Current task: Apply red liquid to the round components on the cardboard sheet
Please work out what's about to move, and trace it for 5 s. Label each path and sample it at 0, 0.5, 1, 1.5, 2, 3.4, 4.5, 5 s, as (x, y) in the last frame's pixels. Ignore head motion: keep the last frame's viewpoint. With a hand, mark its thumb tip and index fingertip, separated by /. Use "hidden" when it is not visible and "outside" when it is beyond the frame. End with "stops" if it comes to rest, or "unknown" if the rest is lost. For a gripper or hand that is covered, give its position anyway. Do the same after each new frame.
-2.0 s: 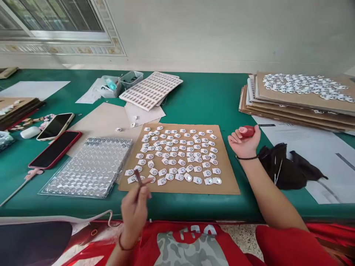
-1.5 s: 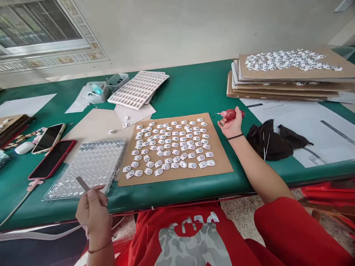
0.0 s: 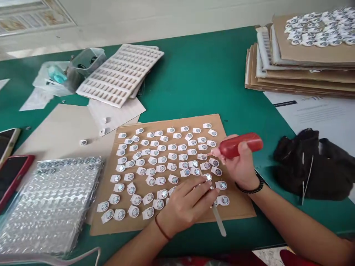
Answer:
red squeeze bottle with needle tip: (239, 146) (240, 153) (242, 154) (245, 154) (245, 155) (260, 141) (260, 137) (264, 127)
flat silver tweezers: (216, 214) (218, 207) (217, 204) (216, 205) (216, 204) hidden hidden (223, 207)
left hand: (211, 197)/(219, 190) (210, 190)/(217, 185) (208, 189)/(216, 183) stops
right hand: (243, 140)/(227, 146) (230, 152)/(223, 148) (232, 153)/(225, 148) (232, 152)/(224, 150) (231, 152)/(224, 149) (256, 122)/(242, 135) (252, 119)/(239, 134) (275, 115)/(252, 131)

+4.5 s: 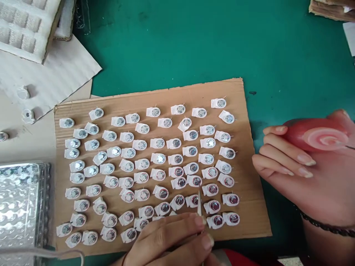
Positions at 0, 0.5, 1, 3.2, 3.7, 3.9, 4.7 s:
red squeeze bottle with needle tip: (316, 137) (307, 103) (308, 96) hidden (302, 117) stops
flat silver tweezers: hidden (226, 218) (238, 254) (243, 258) (249, 220) (283, 151) (261, 145)
right hand: outside/(290, 137) outside/(334, 138) unknown

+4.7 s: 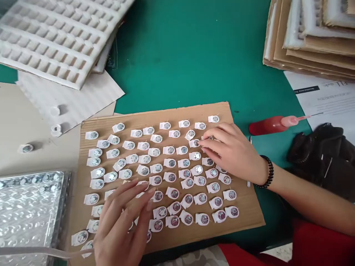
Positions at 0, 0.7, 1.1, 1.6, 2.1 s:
small white round component with metal face: (195, 156) (197, 157) (184, 229) (181, 236) (178, 229)
left hand: (145, 204)/(153, 195) (142, 214)/(128, 200) (184, 232)/(186, 207) (181, 239)/(187, 214) (176, 234)/(182, 216)
right hand: (206, 147)/(203, 146) (201, 162)/(203, 157) (189, 233)/(184, 229) (187, 244)/(184, 230) (190, 243)/(175, 248)

